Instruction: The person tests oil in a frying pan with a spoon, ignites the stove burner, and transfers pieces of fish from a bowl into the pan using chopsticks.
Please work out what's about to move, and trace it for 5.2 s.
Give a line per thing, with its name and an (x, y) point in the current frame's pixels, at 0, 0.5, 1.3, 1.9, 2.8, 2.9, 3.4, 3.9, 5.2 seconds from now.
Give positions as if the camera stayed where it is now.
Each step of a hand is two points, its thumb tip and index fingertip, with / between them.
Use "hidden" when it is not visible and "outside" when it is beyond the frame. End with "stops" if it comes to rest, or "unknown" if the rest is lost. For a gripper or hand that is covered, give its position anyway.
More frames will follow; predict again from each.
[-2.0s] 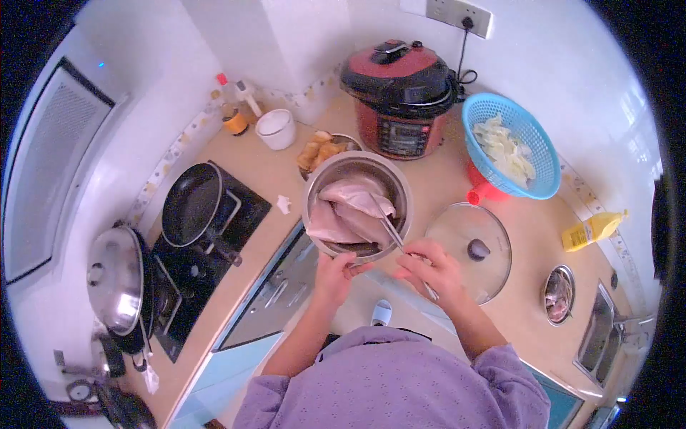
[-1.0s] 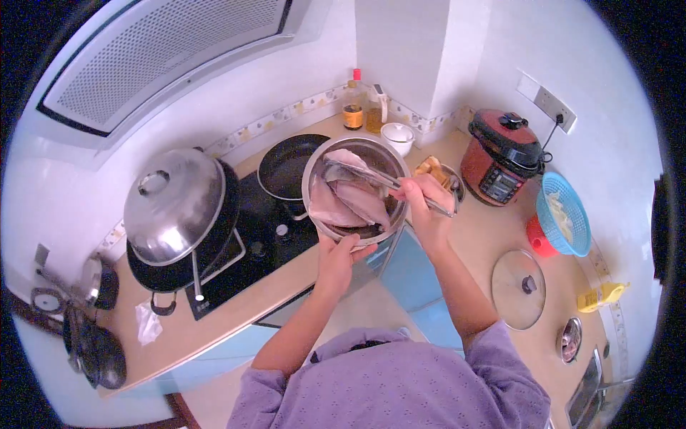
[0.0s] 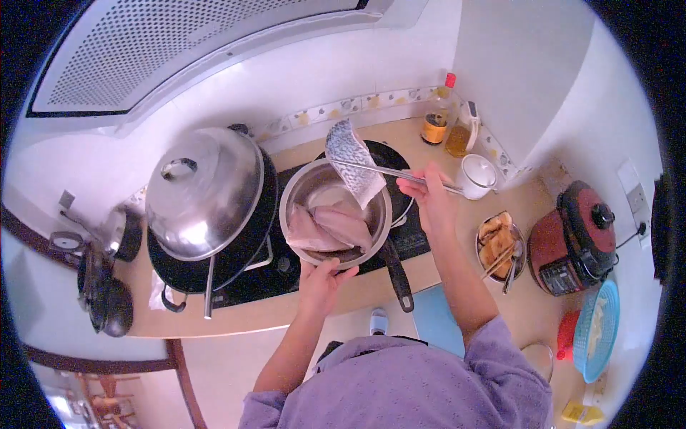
stainless steel bowl: (334, 212) (330, 196) (321, 207) (302, 271) (301, 280) (301, 280) (305, 279) (301, 282) (294, 289)
metal chopsticks: (399, 175) (381, 178) (387, 169) (374, 181) (353, 156) (360, 153) (367, 172) (378, 184) (343, 160)
rectangular fish fillet piece: (354, 162) (339, 176) (346, 168) (331, 188) (330, 181) (330, 180) (328, 181) (328, 181) (330, 169)
triangular fish fillet piece: (344, 223) (336, 208) (327, 217) (309, 279) (307, 288) (307, 287) (310, 286) (305, 290) (298, 296)
left hand: (338, 261)/(323, 239) (333, 241)/(318, 220) (321, 251)/(309, 232) (298, 314)/(292, 299) (299, 324)/(294, 306) (299, 324)/(292, 305) (299, 322)/(295, 304) (295, 324)/(290, 306) (289, 331)/(283, 312)
right hand: (432, 164)/(417, 174) (404, 160)/(391, 174) (416, 155)/(398, 163) (382, 164)/(376, 174) (346, 148)/(350, 157) (356, 140)/(358, 149) (362, 175)/(362, 173) (391, 164)/(387, 173) (336, 148)/(342, 154)

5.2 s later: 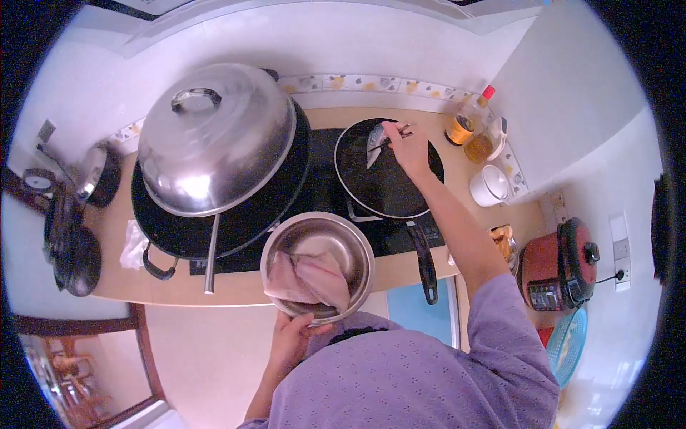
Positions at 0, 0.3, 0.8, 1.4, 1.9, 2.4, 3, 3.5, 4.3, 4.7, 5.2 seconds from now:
metal chopsticks: (392, 138) (374, 136) (386, 143) (422, 139) (435, 134) (441, 161) (429, 183) (440, 182) (389, 148) (402, 138) (434, 137)
rectangular fish fillet piece: (375, 144) (372, 150) (363, 156) (396, 155) (402, 155) (406, 178) (390, 196) (386, 192) (372, 149) (393, 138) (401, 147)
right hand: (389, 124)/(391, 132) (359, 130)/(374, 132) (377, 126)/(385, 137) (422, 127)/(422, 132) (433, 129)/(432, 130) (441, 147)/(440, 152) (432, 169)/(428, 175) (437, 170)/(437, 179) (392, 143)/(390, 148) (400, 123)/(399, 127) (448, 120)/(440, 130)

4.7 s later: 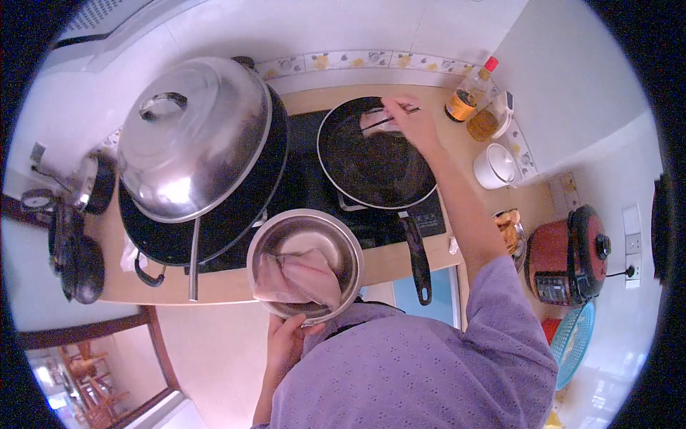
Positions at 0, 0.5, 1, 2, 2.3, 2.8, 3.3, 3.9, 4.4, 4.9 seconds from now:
stainless steel bowl: (305, 266) (310, 264) (308, 265) (310, 267) (311, 266) (321, 246) (323, 250) (320, 209) (334, 200) (347, 212)
metal chopsticks: (390, 119) (428, 115) (435, 166) (404, 123) (378, 104) (448, 132) (449, 165) (405, 313) (402, 302) (445, 227)
rectangular fish fillet piece: (377, 121) (387, 131) (392, 186) (377, 140) (363, 125) stops
triangular fish fillet piece: (312, 273) (317, 271) (316, 271) (317, 275) (317, 273) (327, 258) (328, 265) (329, 225) (336, 223) (375, 203)
left hand: (302, 317)/(293, 292) (306, 314)/(295, 290) (303, 314)/(294, 291) (308, 317)/(297, 293) (308, 316)/(297, 294) (312, 299)/(308, 283) (310, 303)/(306, 277) (322, 271)/(307, 239) (334, 271)/(312, 235) (340, 276)/(319, 239)
right hand: (386, 102)/(386, 107) (444, 96)/(436, 107) (448, 139)/(443, 154) (398, 103)/(399, 112) (371, 89)/(374, 96) (452, 117)/(445, 121) (466, 158)/(454, 162) (397, 354)/(406, 324) (381, 332)/(395, 317) (490, 215)/(471, 226)

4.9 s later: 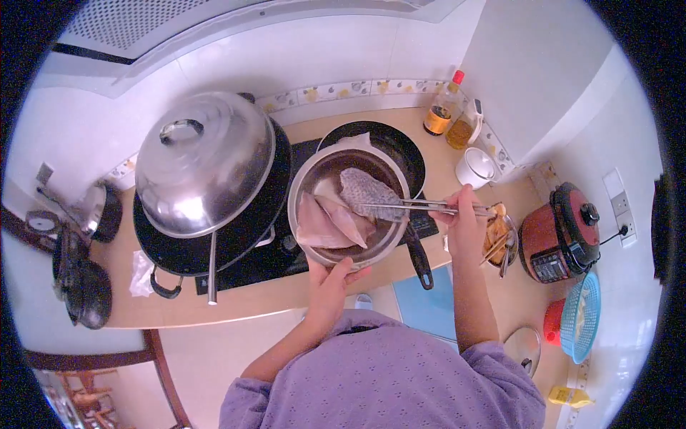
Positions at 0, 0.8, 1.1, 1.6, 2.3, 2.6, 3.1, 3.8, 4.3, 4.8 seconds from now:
stainless steel bowl: (348, 206) (324, 239) (315, 252) (318, 255) (322, 258) (325, 260) (328, 260) (329, 255) (324, 257) (318, 261)
metal chopsticks: (431, 207) (440, 173) (411, 171) (382, 162) (434, 148) (414, 143) (401, 146) (428, 179) (402, 183) (431, 147)
triangular fish fillet piece: (371, 196) (390, 164) (371, 183) (362, 186) (392, 183) (390, 185) (395, 193) (403, 187) (379, 174) (375, 179)
left hand: (349, 260)/(328, 232) (322, 290)/(316, 273) (318, 303)/(306, 283) (323, 302)/(309, 283) (324, 304)/(311, 286) (330, 306)/(316, 288) (337, 305)/(325, 289) (335, 301)/(320, 283) (332, 302)/(317, 286) (324, 306)/(310, 289)
right hand: (466, 190)/(452, 202) (464, 160)/(455, 169) (427, 149)/(421, 160) (384, 144)/(383, 154) (449, 125)/(447, 136) (418, 119)/(418, 132) (386, 120)/(395, 134) (423, 184)/(422, 179) (396, 188)/(402, 185) (428, 134)/(425, 144)

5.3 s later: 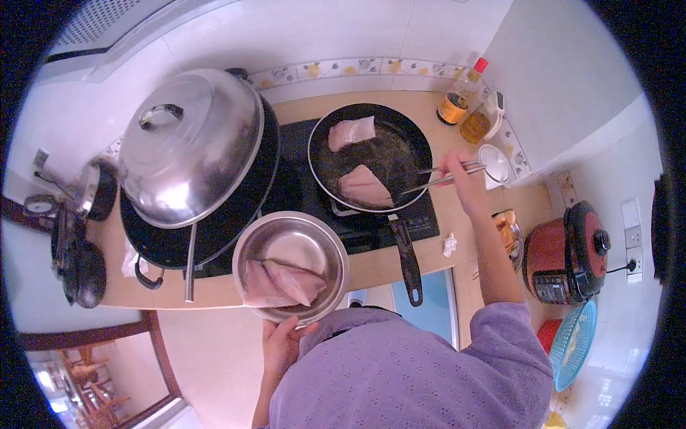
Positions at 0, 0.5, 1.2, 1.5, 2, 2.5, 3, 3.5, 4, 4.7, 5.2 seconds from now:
metal chopsticks: (444, 175) (379, 161) (417, 157) (440, 139) (375, 116) (435, 144) (422, 140) (395, 108) (379, 118) (399, 116) (369, 126)
rectangular fish fillet piece: (352, 133) (352, 133) (352, 133) (352, 133) (336, 143) (343, 179) stops
triangular fish fillet piece: (364, 187) (345, 176) (387, 175) (392, 173) (392, 173) (392, 173) (375, 149) (359, 139) (351, 148) (353, 140) (355, 140)
right hand: (450, 153)/(444, 166) (382, 140)/(384, 152) (407, 136)/(412, 152) (433, 123)/(428, 133) (373, 104)/(372, 109) (419, 140)/(419, 146) (413, 131)/(412, 140) (402, 84)/(397, 96) (366, 105)/(367, 117) (391, 103)/(390, 112) (365, 108)/(365, 115)

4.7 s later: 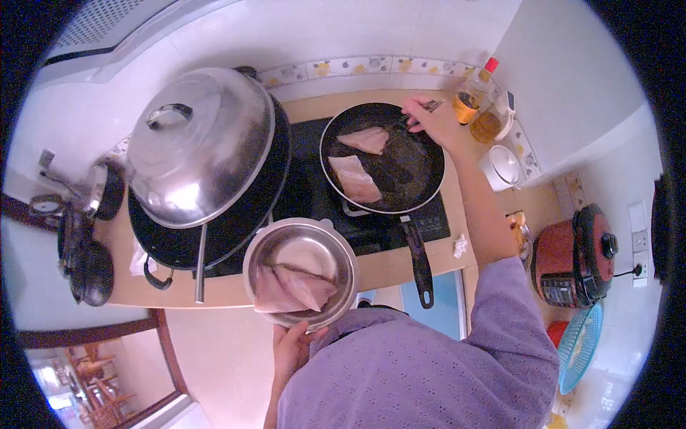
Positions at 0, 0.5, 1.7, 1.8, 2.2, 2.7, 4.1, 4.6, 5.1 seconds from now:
stainless steel bowl: (301, 273) (307, 272) (309, 272) (310, 273) (309, 273) (310, 273) (318, 277) (313, 289) (305, 293)
metal chopsticks: (413, 117) (382, 127) (436, 122) (434, 125) (456, 154) (435, 128) (449, 183) (362, 289) (325, 298)
triangular fish fillet piece: (366, 140) (368, 140) (409, 154) (409, 153) (409, 155) (408, 155) (412, 177) stops
left hand: (305, 324)/(292, 302) (307, 323)/(296, 300) (308, 322)/(297, 299) (309, 322)/(297, 300) (307, 322)/(297, 299) (307, 323)/(299, 301) (302, 320)/(300, 298) (291, 325)/(293, 303) (285, 322)/(286, 301)
right hand: (405, 104)/(403, 112) (378, 108)/(378, 115) (436, 102)/(435, 117) (439, 104)/(436, 120) (465, 130)/(459, 143) (443, 106)/(441, 123) (458, 180)/(457, 181) (388, 279)/(380, 296) (315, 289)/(321, 293)

